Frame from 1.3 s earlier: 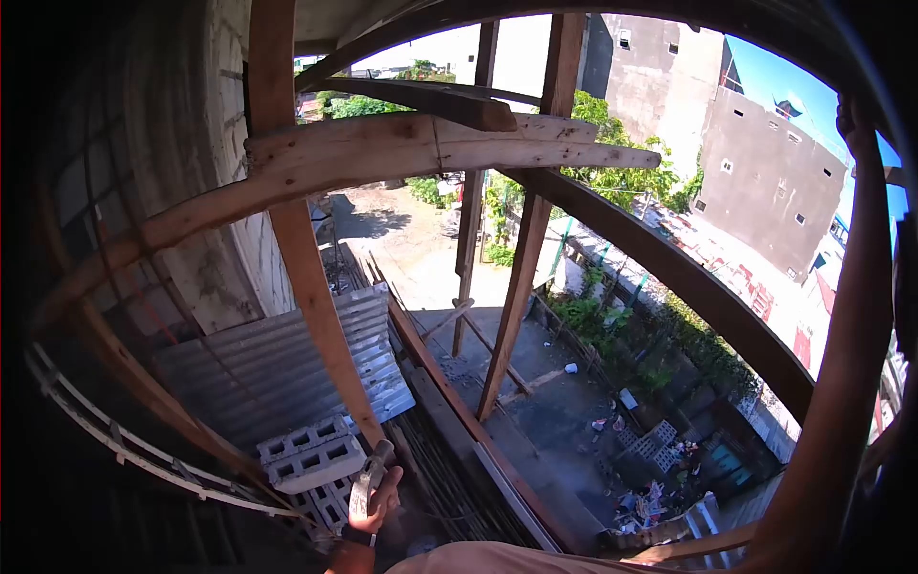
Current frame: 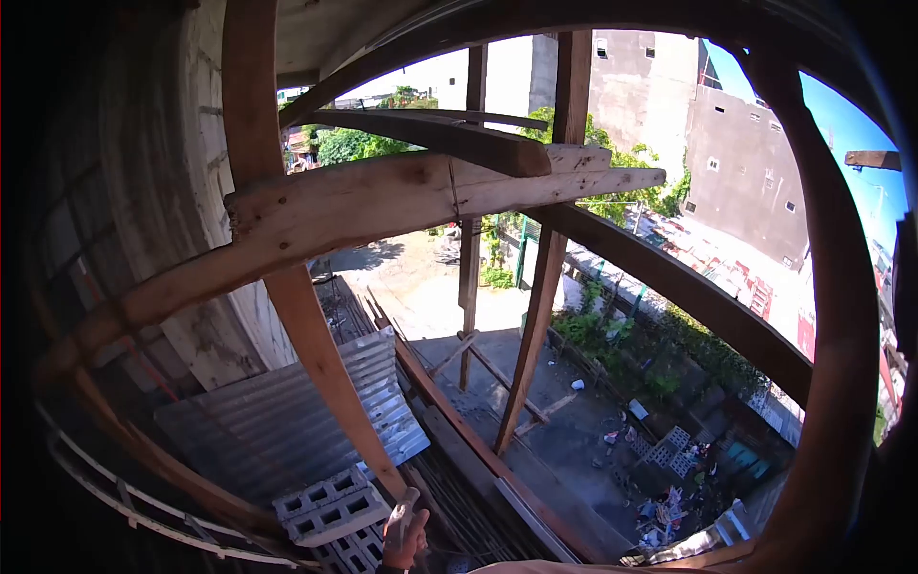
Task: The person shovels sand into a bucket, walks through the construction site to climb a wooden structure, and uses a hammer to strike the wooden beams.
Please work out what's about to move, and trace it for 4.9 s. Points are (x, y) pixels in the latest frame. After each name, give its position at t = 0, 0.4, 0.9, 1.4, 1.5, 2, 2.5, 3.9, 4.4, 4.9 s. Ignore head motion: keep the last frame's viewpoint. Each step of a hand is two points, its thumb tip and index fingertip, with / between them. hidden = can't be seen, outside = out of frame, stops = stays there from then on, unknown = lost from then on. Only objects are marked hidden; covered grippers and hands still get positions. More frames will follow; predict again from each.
claw hammer: (402, 518) (405, 495) (414, 497) (383, 522) (382, 523) (425, 559) outside (458, 503) (482, 496) hidden
left hand: (425, 509)/(418, 498) (429, 482)/(423, 484) (433, 505)/(430, 493) (407, 518)/(404, 517) (408, 522)/(404, 521) (442, 567)/(440, 550) outside (473, 501)/(460, 515) (501, 492)/(491, 509) (543, 462)/(528, 467)
right hand: (720, 44)/(720, 1) (688, 18)/outside (704, 19)/outside (717, 48)/(724, 4) (721, 56)/(729, 7) (813, 282)/(857, 198) unknown

